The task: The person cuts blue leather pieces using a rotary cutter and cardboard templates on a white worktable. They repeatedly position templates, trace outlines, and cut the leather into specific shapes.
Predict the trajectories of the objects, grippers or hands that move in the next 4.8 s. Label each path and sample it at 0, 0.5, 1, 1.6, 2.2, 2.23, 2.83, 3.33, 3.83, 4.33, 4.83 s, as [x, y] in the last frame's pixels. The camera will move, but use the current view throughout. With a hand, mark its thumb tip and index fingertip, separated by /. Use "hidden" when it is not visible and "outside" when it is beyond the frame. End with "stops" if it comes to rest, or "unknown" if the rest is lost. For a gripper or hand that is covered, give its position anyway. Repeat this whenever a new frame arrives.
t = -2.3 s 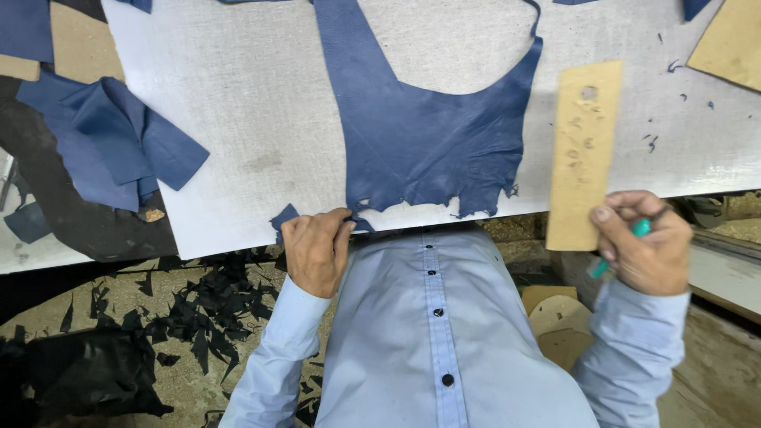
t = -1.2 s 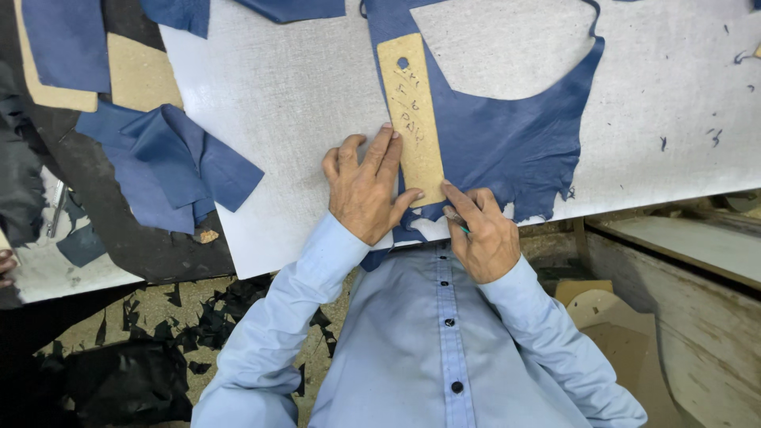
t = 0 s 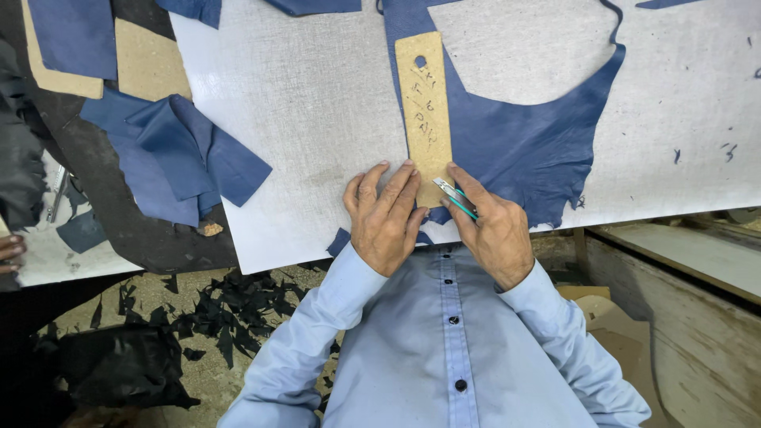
long cardboard template with hole: [426, 119] [424, 119] [427, 120] [431, 124] [434, 125] [434, 124] [429, 187] [441, 142] [433, 121] [434, 119] [434, 106]
teal-handled cutting knife: [455, 199] [497, 153] [444, 52] [505, 243] [525, 211] [536, 211] [468, 195] [419, 184] [542, 115] [465, 18] [564, 135]
left hand: [424, 210]/[415, 174] [414, 170]/[407, 120] [437, 180]/[423, 82] [439, 185]/[425, 86] [427, 192]/[427, 94] [427, 193]/[427, 95] [461, 79]/[474, 33] [480, 90]/[488, 57] [440, 127]/[448, 81] [456, 130]/[450, 75] [465, 147]/[449, 86]
right hand: [445, 200]/[452, 163] [490, 160]/[493, 140] [450, 71]/[454, 40] [491, 241]/[491, 227] [498, 219]/[480, 199] [511, 218]/[493, 198] [398, 101]/[407, 78] [425, 194]/[420, 171] [534, 103]/[538, 94] [442, 39]/[424, 23] [526, 124]/[544, 92]

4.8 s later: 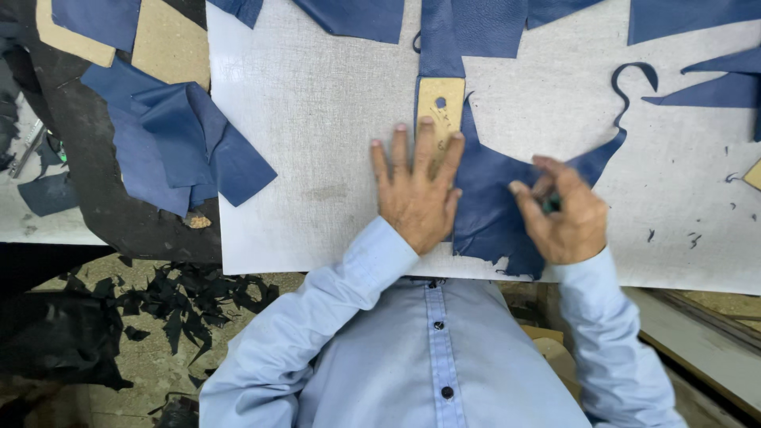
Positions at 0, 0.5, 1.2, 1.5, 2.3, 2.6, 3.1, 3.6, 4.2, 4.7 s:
long cardboard template with hole: [439, 149] [317, 106] [308, 90] [301, 96] [498, 191] [495, 199] [506, 204] [339, 136] stops
teal-handled cutting knife: [552, 203] [534, 267] [576, 265] [597, 264] [571, 291] [557, 250] [567, 246] [583, 258] [571, 274] [625, 269]
blue leather remnant with curved cutout: [499, 202] [518, 207] [509, 214] [514, 225] [514, 225] [514, 225] [514, 225] [514, 225] [515, 213] [524, 204]
blue leather strip: hidden [429, 150] [206, 134] stops
left hand: [460, 192]/[456, 134] [435, 176]/[411, 164] [365, 176]/[316, 125] [332, 163]/[266, 118] [453, 223]/[463, 172] [426, 231]/[430, 195] [438, 245]/[443, 206] [331, 210]/[293, 185] [502, 240]/[510, 185] [583, 310]/[576, 218]
right hand: [520, 185]/[541, 160] [518, 245]/[536, 228] [491, 233]/[506, 206] [579, 232]/[619, 219] [561, 262]/[586, 246] [559, 239]/[569, 202] [570, 237]/[573, 197] [572, 240]/[583, 229] [547, 252]/[553, 259] [595, 251]/[604, 243]

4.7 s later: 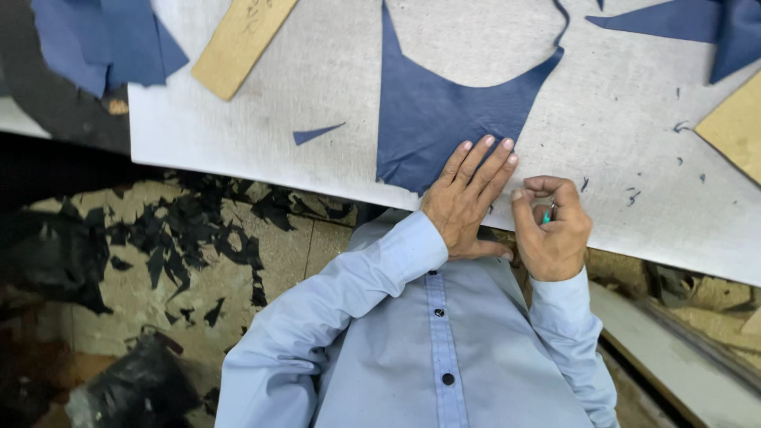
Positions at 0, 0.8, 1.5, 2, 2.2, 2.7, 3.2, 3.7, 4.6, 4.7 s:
rectangular cardboard template marked BX1/S: [737, 128] [737, 128] [737, 128] [737, 128] [737, 128] [737, 128] outside [494, 130] [438, 125] [439, 125]
teal-handled cutting knife: [547, 214] [623, 229] [573, 246] [509, 280] [497, 285] [589, 288] [569, 253] [547, 213] [492, 208] [504, 216]
blue leather remnant with curved cutout: [446, 128] [454, 133] [448, 134] [437, 128] [440, 133] [435, 137] [431, 174] stops
left hand: [505, 261]/[508, 157] [574, 220]/[548, 112] [468, 264]/[445, 172] [485, 183]/[481, 84] [487, 203]/[490, 104] [415, 210]/[382, 129] [368, 238]/[359, 212] [386, 163]/[382, 139] [376, 149]/[378, 133] [372, 151]/[374, 134]
right hand: [519, 193]/[530, 185] [592, 209]/[605, 197] [555, 231]/[569, 218] [496, 268]/[499, 264] [476, 275]/[483, 277] [564, 268]/[568, 264] outside [542, 161]/[558, 160] [483, 195]/[490, 167] [491, 204]/[512, 171]

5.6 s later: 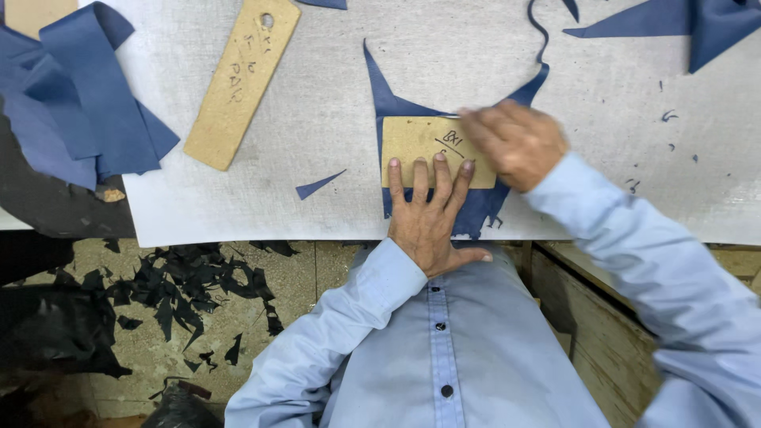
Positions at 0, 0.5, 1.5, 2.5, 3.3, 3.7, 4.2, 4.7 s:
rectangular cardboard template marked BX1/S: [438, 152] [437, 150] [458, 162] [450, 157] [323, 203] [314, 197] [315, 195] [320, 198]
teal-handled cutting knife: [499, 125] [508, 128] hidden [616, 215] [510, 147] [509, 140] [713, 153] [751, 160]
blue leather rectangle: hidden hidden hidden hidden [437, 149] [439, 142] [651, 96] [656, 181]
left hand: [488, 262]/[464, 166] [442, 174]/[471, 130] [464, 156]/[501, 156] [429, 161]/[491, 124] [344, 218]/[344, 172] [376, 205]/[368, 149] [379, 197]/[365, 134] [603, 160]/[607, 136]
right hand: [484, 125]/[468, 107] [509, 141]/[515, 124] [372, 188]/[373, 182] [571, 202]/[569, 190] [485, 142]/[512, 129] [479, 142]/[508, 136] [708, 124]/[718, 138] [716, 159]/[713, 141]

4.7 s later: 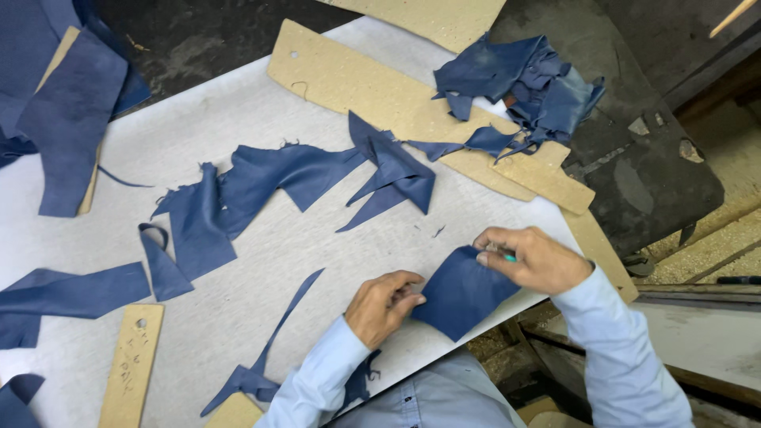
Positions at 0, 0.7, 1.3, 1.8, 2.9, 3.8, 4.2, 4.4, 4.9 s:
rectangular cardboard template marked BX1/S: [234, 415] [234, 415] [234, 415] [234, 415] [19, 409] stops
teal-handled cutting knife: [503, 252] [398, 222] [351, 389] [308, 399] outside [433, 379] [423, 261] [452, 246] [471, 280]
blue leather remnant with curved cutout: [357, 380] [357, 380] [323, 388] [323, 368] hidden hidden hidden hidden hidden
long ragged blue leather piece: [256, 184] [256, 184] [256, 184] [256, 184] [256, 184] [280, 322] [292, 341] [295, 339] [288, 342]
folded pointed blue leather scrap: [392, 176] [392, 176] [392, 176] [392, 176] [392, 176] [392, 176] [412, 221] [425, 205] [469, 242]
left hand: [420, 297]/[418, 277] outside/[400, 422] outside outside outside outside [269, 380]/[218, 368] [268, 379]/[248, 375] [236, 389]/[207, 368]
right hand: [482, 262]/[477, 250] [383, 232]/[367, 205] [342, 387]/[320, 367] [291, 397]/[294, 375] outside/[379, 423] [413, 366]/[417, 351] [407, 269]/[429, 244] [439, 239]/[448, 242] [455, 265]/[463, 246]

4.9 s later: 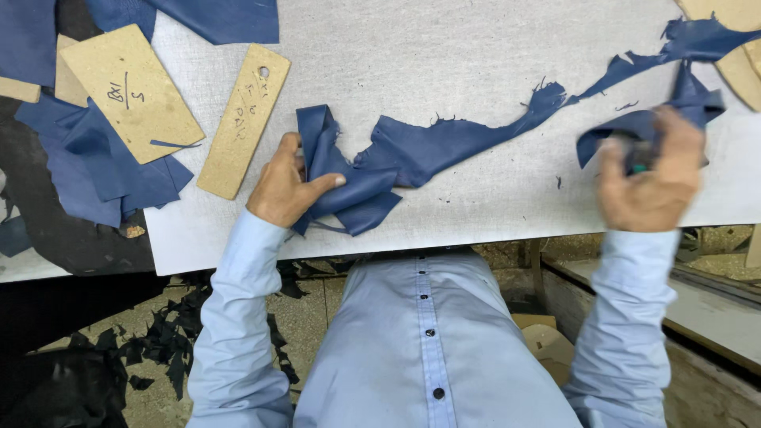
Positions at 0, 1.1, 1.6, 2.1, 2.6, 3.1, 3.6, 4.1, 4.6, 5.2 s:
long cardboard template with hole: [244, 121] [244, 121] [244, 121] [244, 121] [244, 121] [244, 121] [244, 121] [244, 121] [244, 121] [221, 130]
teal-handled cutting knife: [637, 164] [597, 186] [594, 185] [601, 196] [554, 205] [558, 196] [600, 179] [538, 216] [466, 259] [523, 281]
long ragged blue leather piece: [404, 152] [442, 146] [441, 148] [446, 148] [402, 192] [434, 164] [415, 178] [428, 163] [415, 166] [420, 172]
folded pointed blue leather scrap: [648, 125] [650, 146] stops
left hand: [343, 174]/[316, 144] [390, 219]/[376, 190] [360, 178]/[327, 128] [364, 199]/[374, 184] [349, 238]/[332, 211] [415, 146]/[406, 135] [483, 259]/[463, 173] [456, 227]/[427, 149] [298, 180]/[278, 157] [184, 180]/[175, 165]
right hand: [626, 141]/[657, 121] [562, 182]/[574, 180] [567, 175]/[571, 171] [563, 186]/[571, 180] [518, 205]/[530, 189] [523, 196]/[536, 183] [565, 184]/[582, 175] [488, 213]/[487, 181] [367, 255]/[384, 197] [504, 246]/[540, 226]

